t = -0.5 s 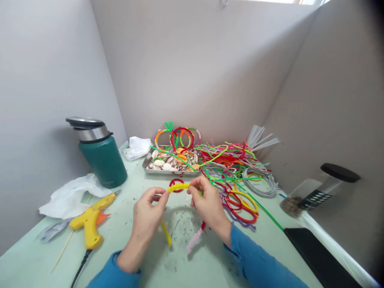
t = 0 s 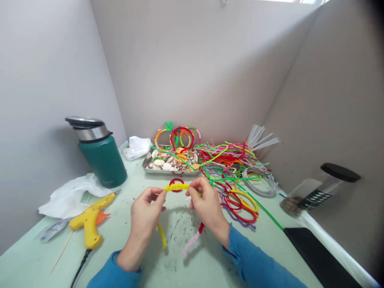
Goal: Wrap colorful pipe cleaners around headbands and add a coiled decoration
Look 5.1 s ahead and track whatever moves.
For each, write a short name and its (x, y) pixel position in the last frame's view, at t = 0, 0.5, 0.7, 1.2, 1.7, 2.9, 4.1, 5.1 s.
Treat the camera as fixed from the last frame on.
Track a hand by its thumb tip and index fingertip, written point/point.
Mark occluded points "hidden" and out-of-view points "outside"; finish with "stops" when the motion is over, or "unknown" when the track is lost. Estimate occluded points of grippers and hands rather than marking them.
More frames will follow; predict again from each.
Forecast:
right hand: (192, 188)/(191, 188) (190, 190)/(183, 185) (187, 193)/(182, 187) (186, 193)/(184, 194) (186, 193)/(185, 194) (191, 187)/(192, 188) (188, 190)/(187, 183) (191, 189)/(192, 186)

